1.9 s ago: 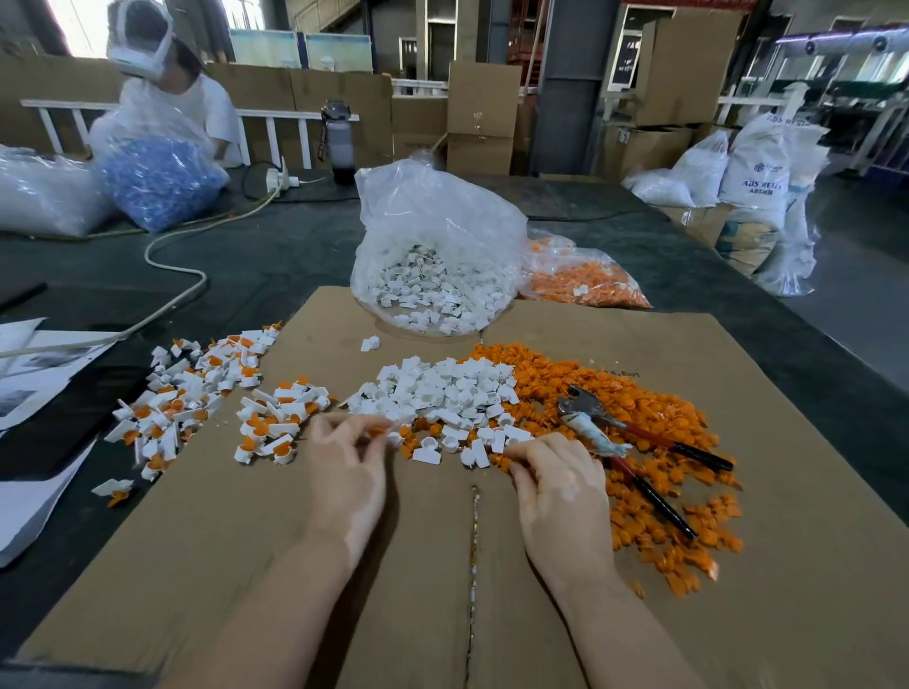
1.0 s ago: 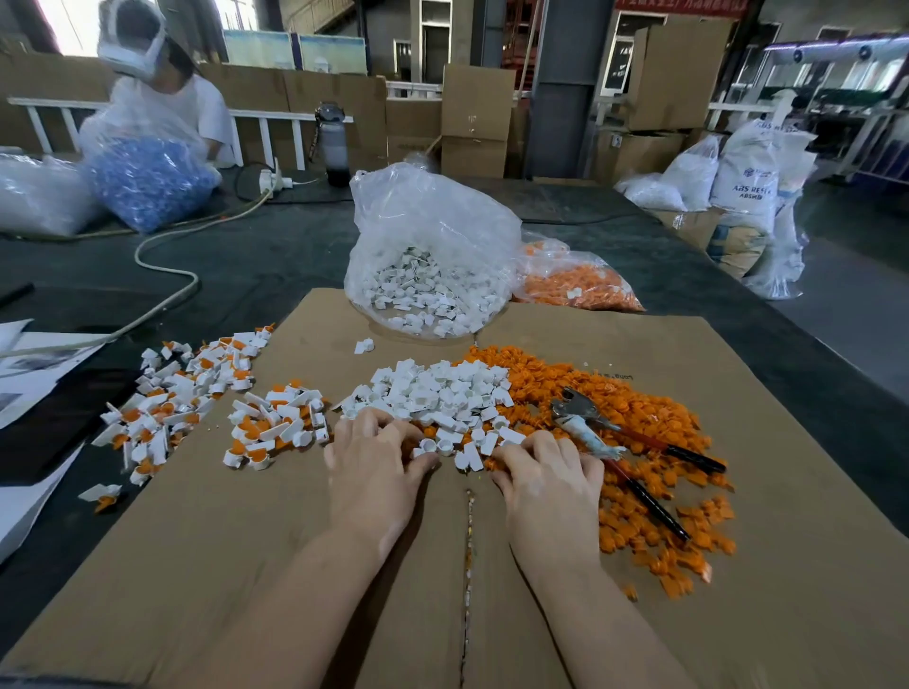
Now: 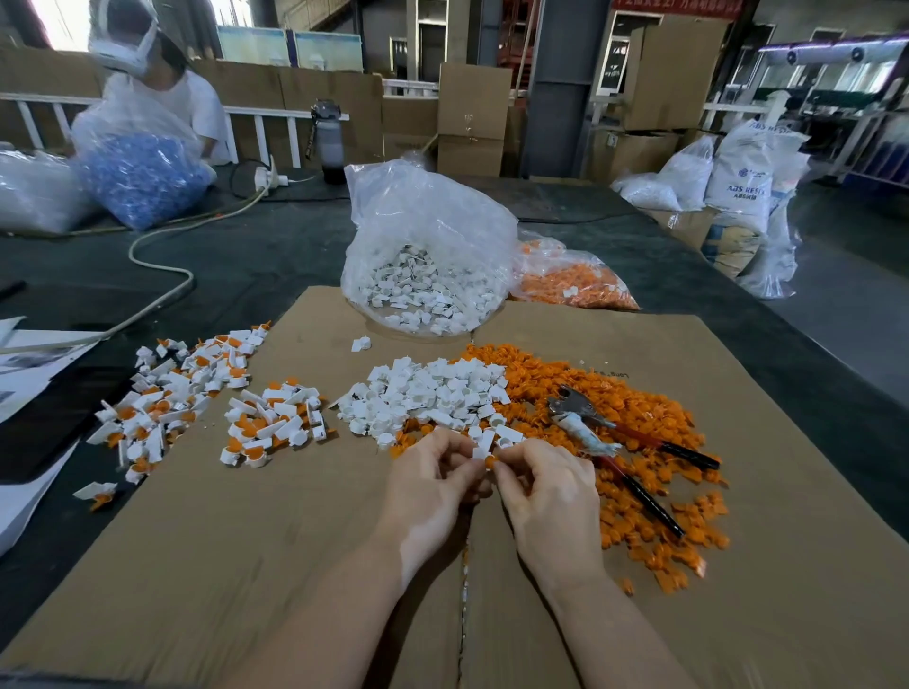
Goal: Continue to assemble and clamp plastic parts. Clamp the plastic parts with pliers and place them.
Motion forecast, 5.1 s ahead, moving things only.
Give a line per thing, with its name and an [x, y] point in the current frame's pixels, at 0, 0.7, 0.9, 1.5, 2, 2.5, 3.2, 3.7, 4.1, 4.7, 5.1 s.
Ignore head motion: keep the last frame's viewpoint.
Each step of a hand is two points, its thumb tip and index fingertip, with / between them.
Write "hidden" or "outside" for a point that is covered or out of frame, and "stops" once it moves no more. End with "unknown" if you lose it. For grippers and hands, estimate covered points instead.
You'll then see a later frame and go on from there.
pliers with red and black handles: [609, 440] [609, 440] [609, 440] [609, 440] [584, 420] [592, 409] [505, 426] [504, 422] [530, 411] [579, 420] [579, 420]
small white plastic clip part: [480, 453] [472, 450] [471, 452] [471, 452] [470, 440] [471, 420] [449, 393] [450, 392] [454, 418] [469, 455] [472, 464]
left hand: [480, 461]/[479, 456] [472, 457]/[481, 440] [473, 457]/[484, 443] [474, 458]/[481, 442] [485, 444]/[482, 434] [484, 420]/[481, 411] [449, 399]/[446, 394] [449, 399]/[446, 394] [454, 418]/[453, 407] [457, 439]/[472, 423] [459, 446]/[471, 429]
right hand: [494, 473]/[498, 472] [500, 468]/[493, 447] [490, 468]/[478, 435] [487, 467]/[481, 445] [575, 419]/[597, 395] [589, 419]/[617, 421] [501, 431]/[523, 459] [486, 424]/[515, 456] [517, 421]/[547, 442] [527, 457]/[534, 438] [485, 477]/[487, 467]

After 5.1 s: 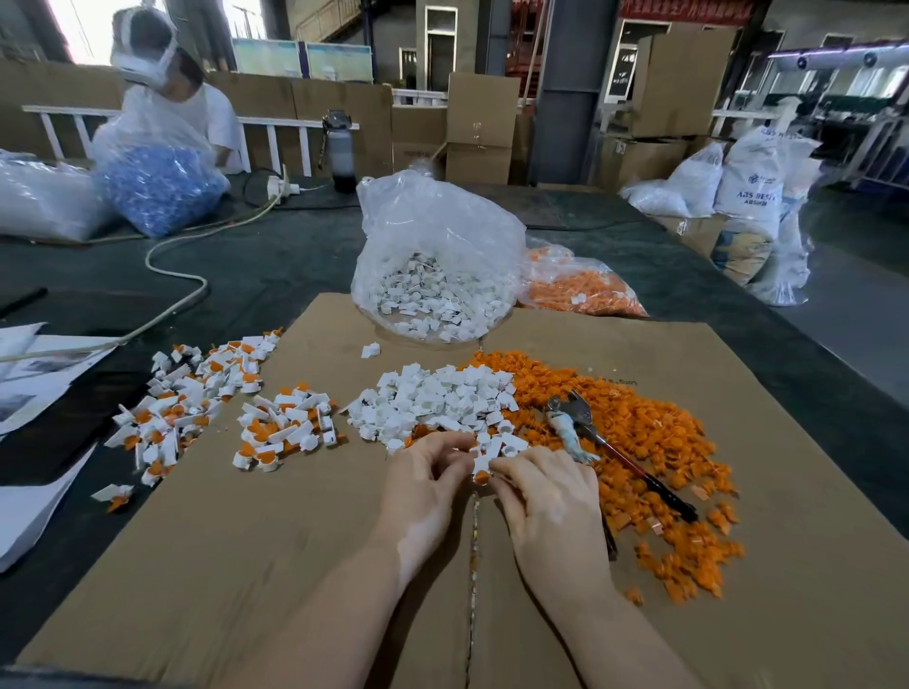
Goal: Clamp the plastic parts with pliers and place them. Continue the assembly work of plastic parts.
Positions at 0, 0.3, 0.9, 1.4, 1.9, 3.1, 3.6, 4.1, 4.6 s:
small white plastic clip part: hidden hidden hidden hidden hidden [459, 446] [500, 452] [500, 455] [491, 454]
left hand: [468, 452]/[479, 435] [375, 423]/[386, 411] [507, 466]/[510, 451] [614, 554]/[598, 529] [562, 496]/[537, 473] [464, 442]/[467, 426] [499, 451]/[501, 455] [501, 456]/[506, 454] [492, 448]/[492, 455]
right hand: [494, 484]/[495, 474] [528, 467]/[528, 459] [592, 435]/[585, 428] [580, 440]/[576, 433] [560, 453]/[555, 445] [540, 445]/[545, 445] [524, 464]/[529, 465] [525, 466]/[527, 466] [516, 460]/[519, 469]

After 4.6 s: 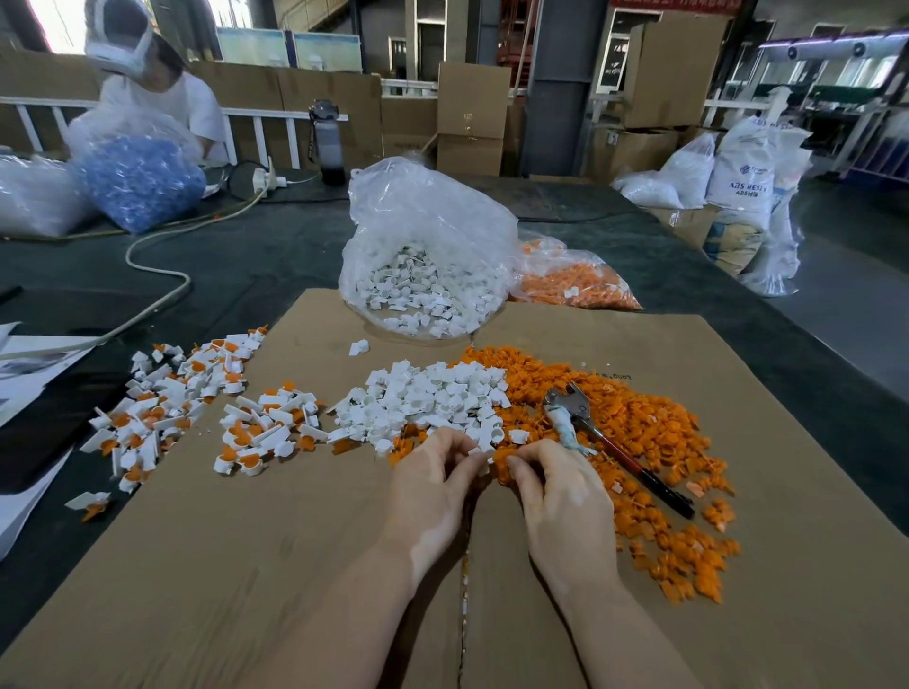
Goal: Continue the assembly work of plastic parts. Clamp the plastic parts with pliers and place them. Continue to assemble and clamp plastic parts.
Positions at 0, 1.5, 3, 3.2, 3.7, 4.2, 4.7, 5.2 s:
pliers with red and black handles: [591, 435] [591, 435] [517, 432] [514, 432] [502, 429] [562, 426] [593, 439] [593, 439]
small white plastic clip part: [483, 453] [477, 454] [457, 394] [453, 391] [451, 396] [459, 433] [481, 456] [485, 468]
left hand: [484, 447]/[484, 455] [477, 458]/[486, 449] [458, 397]/[457, 399] [450, 395]/[449, 397] [451, 402]/[453, 403] [461, 430]/[467, 422] [471, 442]/[491, 432] [496, 485]/[498, 449]
right hand: [509, 460]/[511, 469] [494, 471]/[488, 443] [523, 435]/[521, 475] [515, 436]/[514, 474] [492, 430]/[527, 467] [549, 429]/[577, 420] [523, 468]/[529, 434] [510, 476]/[507, 463]

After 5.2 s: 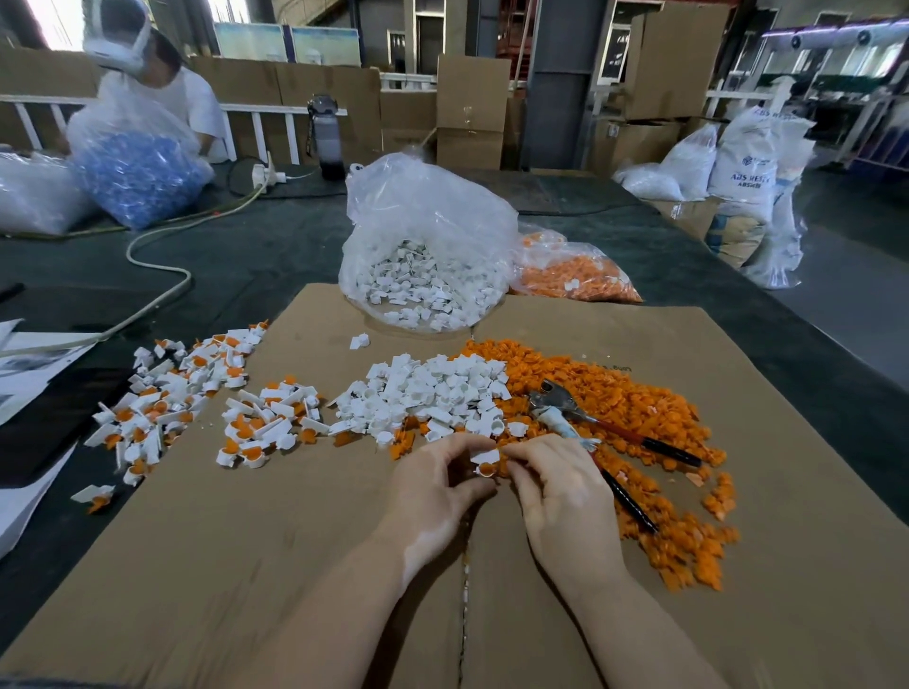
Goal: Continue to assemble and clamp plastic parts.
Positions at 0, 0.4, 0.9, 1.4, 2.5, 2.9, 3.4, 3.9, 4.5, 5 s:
small white plastic clip part: hidden hidden hidden hidden hidden hidden [444, 434] [481, 439] [487, 453] [487, 456]
left hand: [497, 476]/[499, 440] [503, 480]/[500, 446] [502, 477]/[498, 444] [420, 424]/[422, 414] [363, 426]/[375, 416] [416, 422]/[412, 412] [439, 422]/[444, 406] [482, 440]/[486, 429] [484, 457]/[486, 452] [485, 456]/[489, 456]
right hand: [511, 467]/[507, 454] [494, 478]/[501, 481] [502, 472]/[502, 466] [518, 461]/[516, 459] [532, 486]/[529, 474] [504, 479]/[515, 478] [504, 478]/[505, 477] [508, 463]/[513, 465] [505, 475]/[526, 491] [497, 482]/[515, 493]

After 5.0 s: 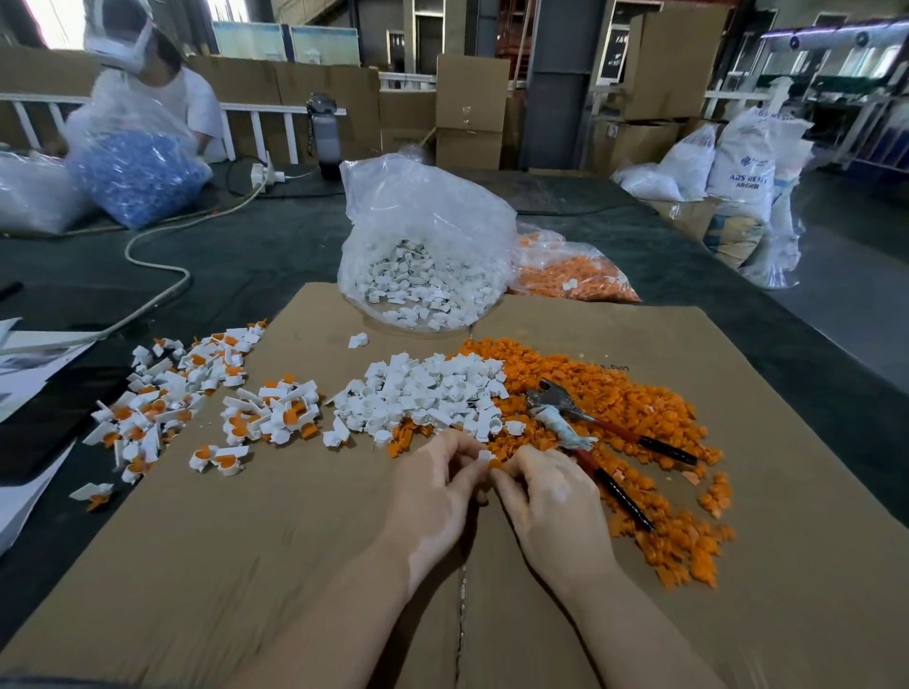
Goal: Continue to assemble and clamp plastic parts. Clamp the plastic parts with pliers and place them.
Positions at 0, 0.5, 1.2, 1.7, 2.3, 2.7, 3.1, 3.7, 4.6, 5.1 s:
pliers with red and black handles: [591, 430] [591, 430] [591, 430] [591, 430] [591, 430] [581, 422] [514, 400] [502, 414] [598, 432] [598, 432]
small white plastic clip part: [484, 455] [479, 451] [482, 452] [480, 451] [478, 445] [481, 429] [458, 377] [447, 379] [482, 441] [487, 456]
left hand: [482, 454]/[486, 454] [478, 452]/[482, 446] [479, 455]/[482, 449] [486, 453]/[479, 450] [487, 448]/[479, 444] [486, 429]/[481, 429] [463, 382]/[461, 384] [448, 384]/[448, 386] [471, 427]/[483, 415] [500, 471]/[502, 434]
right hand: [494, 480]/[513, 491] [493, 469]/[488, 443] [495, 471]/[491, 448] [495, 472]/[492, 445] [522, 445]/[543, 417] [567, 443]/[617, 419] [509, 418]/[529, 450] [492, 421]/[518, 452] [542, 451]/[558, 415] [505, 458]/[501, 454]

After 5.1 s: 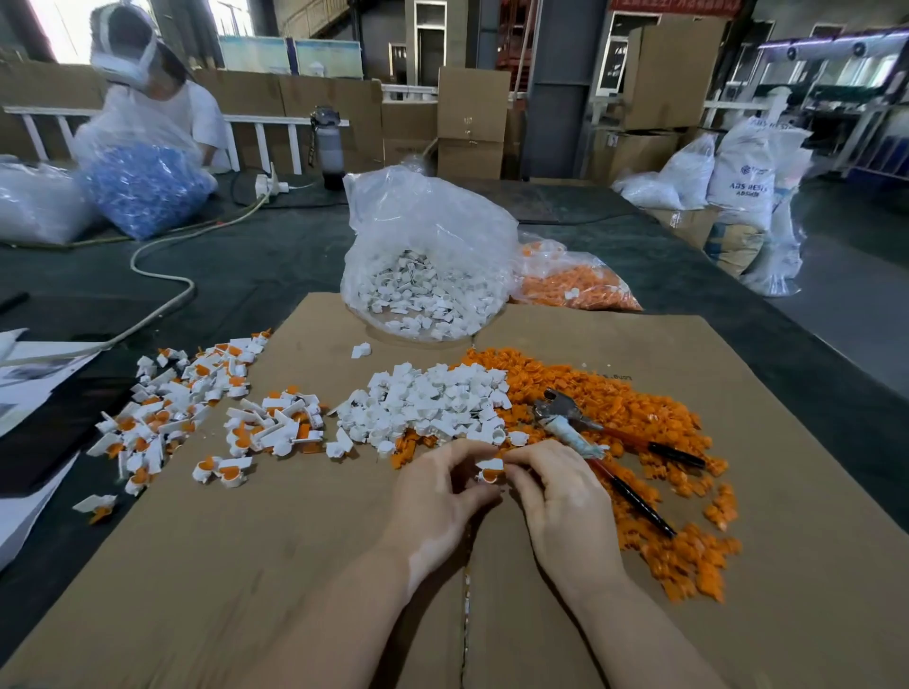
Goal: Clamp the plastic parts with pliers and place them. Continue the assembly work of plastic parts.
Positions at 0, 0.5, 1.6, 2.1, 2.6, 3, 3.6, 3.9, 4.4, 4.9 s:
small white plastic clip part: hidden hidden hidden hidden hidden [452, 436] [489, 462] [488, 455] [493, 462] [489, 464]
left hand: [503, 483]/[506, 445] [510, 491]/[506, 465] [376, 430]/[379, 416] [384, 436]/[394, 422] [386, 437]/[391, 427] [455, 435]/[467, 408] [493, 456]/[498, 441] [496, 455]/[493, 460] [493, 463]/[493, 458] [488, 466]/[490, 462]
right hand: [509, 470]/[504, 465] [495, 486]/[501, 486] [527, 487]/[534, 474] [520, 488]/[523, 473] [511, 492]/[511, 464] [509, 491]/[509, 460] [518, 480]/[517, 470] [516, 467]/[517, 468] [507, 468]/[515, 477] [498, 474]/[510, 490]

